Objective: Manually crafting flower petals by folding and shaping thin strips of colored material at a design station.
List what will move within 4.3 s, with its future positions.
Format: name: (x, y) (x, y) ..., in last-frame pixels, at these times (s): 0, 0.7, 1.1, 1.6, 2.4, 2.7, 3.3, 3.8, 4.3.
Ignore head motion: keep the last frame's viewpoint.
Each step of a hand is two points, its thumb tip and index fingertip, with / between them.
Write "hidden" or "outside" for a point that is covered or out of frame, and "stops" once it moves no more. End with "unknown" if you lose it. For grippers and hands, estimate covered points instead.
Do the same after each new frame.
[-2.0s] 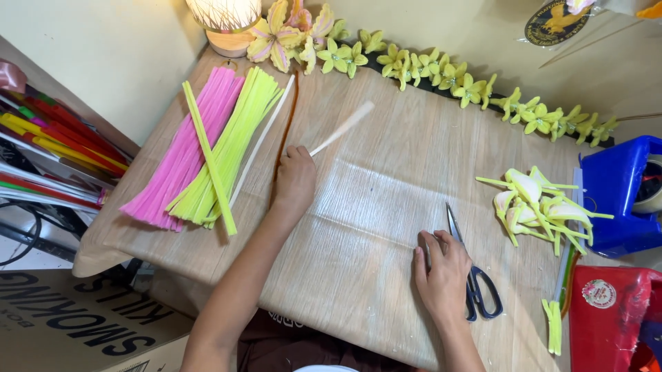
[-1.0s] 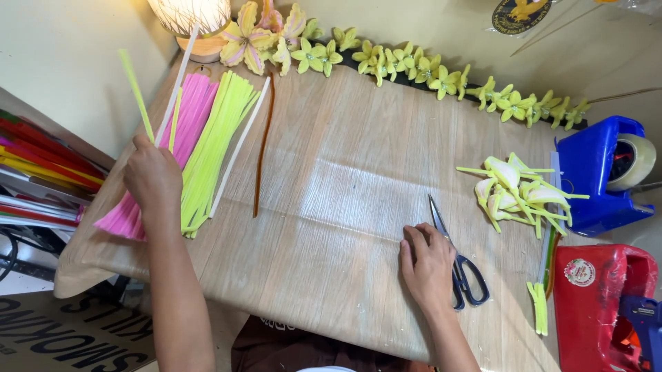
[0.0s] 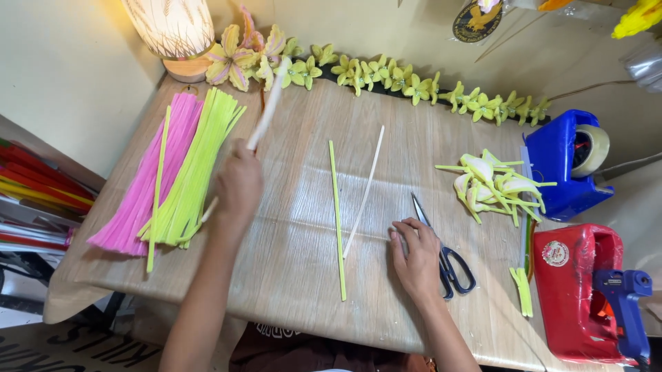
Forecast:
white pipe cleaner: (251, 145) (361, 298) (390, 289) (374, 238) (393, 270) (408, 244) (396, 237) (366, 215) (357, 223)
black-handled scissors: (437, 243) (437, 243) (437, 243) (437, 243) (437, 243) (437, 243) (435, 245) (433, 247) (438, 266)
left hand: (251, 153)/(244, 153) (331, 220)/(329, 214) (343, 219)/(345, 204) (363, 235)/(387, 232) (398, 261)/(410, 273) (386, 278)/(387, 295) (376, 263)/(396, 250) (366, 228)/(371, 227) (364, 230)/(358, 237)
right hand: (394, 234)/(394, 225) (394, 247)/(383, 250) (432, 252)/(424, 249) (388, 265)/(375, 269) (401, 249)/(381, 251) (433, 203)/(418, 227) (426, 192)/(410, 207) (431, 277)/(447, 270) (410, 279)/(423, 282)

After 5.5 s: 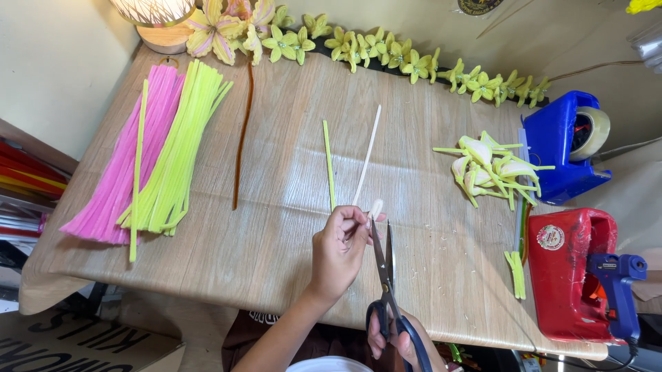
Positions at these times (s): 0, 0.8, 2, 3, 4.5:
white pipe cleaner: (374, 211) (400, 242) (444, 256) (415, 244) (400, 249)
short white pipe cleaner piece: hidden hidden (468, 289) (498, 230) (498, 230)
black-handled scissors: (388, 291) (415, 274) (413, 230) stops
left hand: (368, 228)/(366, 223) (385, 254)/(389, 254) (440, 268)/(445, 265) (413, 255)/(426, 258) (392, 260)/(389, 279)
right hand: (405, 335)/(372, 336) (443, 316)/(389, 316) (484, 259)/(471, 257) (413, 259)/(424, 259) (409, 231)/(402, 231)

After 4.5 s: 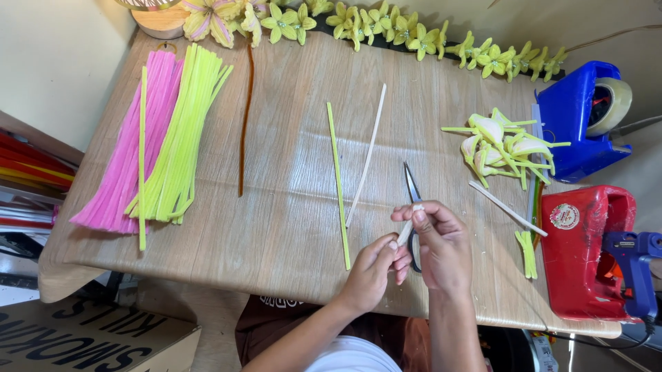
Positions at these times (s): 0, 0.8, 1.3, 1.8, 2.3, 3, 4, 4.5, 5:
white pipe cleaner: (369, 155) (373, 154) (372, 194) (359, 205) (372, 229) (393, 257) (397, 221) (404, 208) (405, 209)
white pipe cleaner: (407, 230) (392, 202) stops
left hand: (399, 243)/(396, 262) (345, 244)/(355, 254) (359, 236)/(368, 244) (347, 194)/(373, 186) (371, 207)/(390, 221) (393, 224)/(406, 243) (376, 239)/(384, 220) (401, 218)/(396, 223) (393, 213)/(390, 226)
right hand: (416, 213)/(409, 213) (372, 153)/(379, 166) (377, 179)/(389, 171) (375, 238)/(376, 229) (382, 244)/(380, 241) (395, 209)/(382, 218) (417, 157)/(402, 163) (405, 194)/(397, 185) (396, 212)/(391, 200)

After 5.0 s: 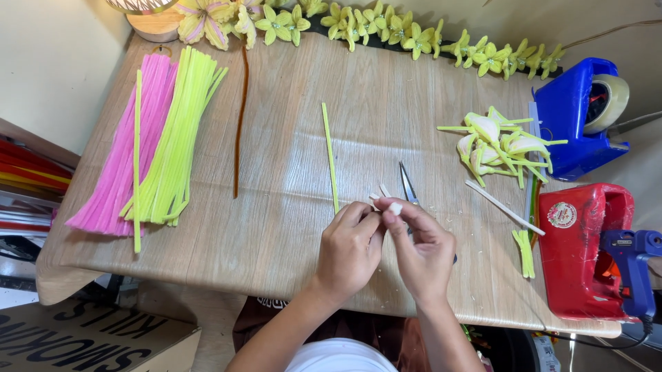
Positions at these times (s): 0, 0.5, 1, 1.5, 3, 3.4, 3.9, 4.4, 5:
white pipe cleaner: (394, 210) (395, 217) (395, 187) (383, 161) (382, 167) stops
lime green pipe cleaner: (333, 181) (333, 181) (333, 181) (333, 189) (353, 215) (365, 230) (375, 223) (392, 192) (370, 217)
left hand: (384, 214)/(382, 227) (398, 231)/(403, 241) (392, 250)/(382, 273) (345, 255)/(351, 254) (355, 213)/(350, 186) (370, 213)/(387, 217) (371, 246)/(366, 259) (388, 233)/(382, 211) (358, 200)/(368, 199)
right hand: (387, 212)/(382, 201) (392, 197)/(386, 193) (401, 171)/(395, 167) (380, 158)/(383, 164) (382, 222)/(374, 202) (374, 201)/(367, 209) (390, 166)/(385, 172) (417, 132)/(411, 139) (392, 170)/(386, 180)

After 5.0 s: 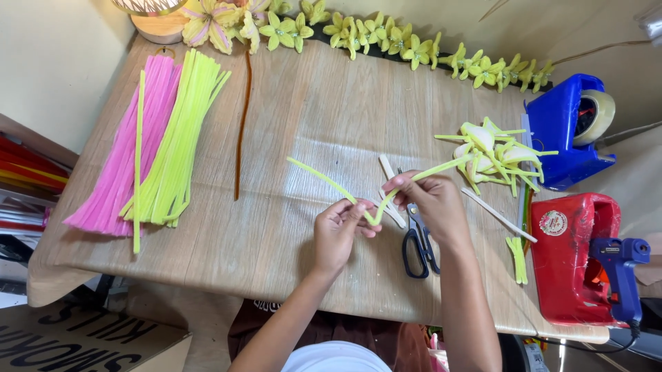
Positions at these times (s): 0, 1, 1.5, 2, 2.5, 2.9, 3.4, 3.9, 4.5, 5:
white pipe cleaner: (388, 169) (373, 189) (387, 190) (375, 186) (359, 221) (381, 224) (390, 222) (355, 224) (353, 216) (358, 222)
white pipe cleaner: (393, 210) (393, 210) (393, 210) (393, 210) (393, 210) (393, 210) (393, 210) (393, 210) (394, 211) (372, 201)
lime green pipe cleaner: (374, 221) (351, 184) (367, 192) (364, 190) (368, 196) (398, 200) (410, 198) (356, 191) (365, 195) (365, 198)
left hand: (360, 205)/(370, 204) (350, 186)/(347, 179) (363, 199)/(364, 193) (359, 196)/(358, 193) (363, 193)/(359, 197) (398, 227)/(396, 210) (391, 233)/(388, 248) (360, 197)/(371, 202) (364, 200)/(374, 207) (368, 204)/(371, 204)
right hand: (394, 176)/(388, 186) (374, 199)/(375, 189) (378, 187)/(403, 176) (381, 198)/(386, 184) (372, 209)/(378, 203) (399, 184)/(384, 199) (412, 173)/(402, 203) (379, 199)/(386, 179) (400, 215)/(392, 209) (390, 206)/(387, 196)

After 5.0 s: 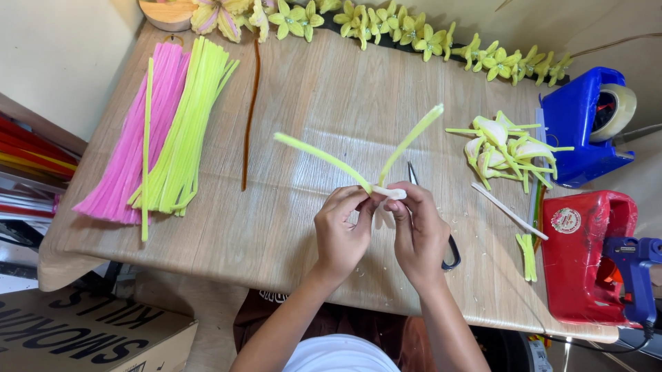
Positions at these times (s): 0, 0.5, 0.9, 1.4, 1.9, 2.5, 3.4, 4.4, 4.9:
white pipe cleaner: (367, 215) (375, 222) (377, 229) (379, 237) (382, 246) (341, 258) (356, 305) (342, 234) hidden
white pipe cleaner: (389, 192) (378, 199) (375, 213) (378, 229) (383, 249) (352, 265) (362, 309) (331, 248) hidden
lime green pipe cleaner: (374, 190) (375, 195) (380, 199) (406, 202) (401, 195) (367, 215) (433, 291) (417, 267) (411, 263)
left hand: (376, 197)/(379, 197) (373, 198)/(373, 201) (374, 198)/(379, 199) (402, 226)/(403, 237) (403, 210)/(404, 219) (368, 218)/(370, 238) (407, 284)/(405, 301) (387, 258)/(384, 265) (393, 266)/(381, 272)
right hand: (399, 199)/(396, 189) (385, 204)/(380, 204) (389, 208)/(398, 201) (409, 176)/(416, 211) (393, 174)/(398, 213) (422, 178)/(401, 175) (407, 271)/(408, 268) (396, 263)/(405, 277) (399, 266)/(401, 251)

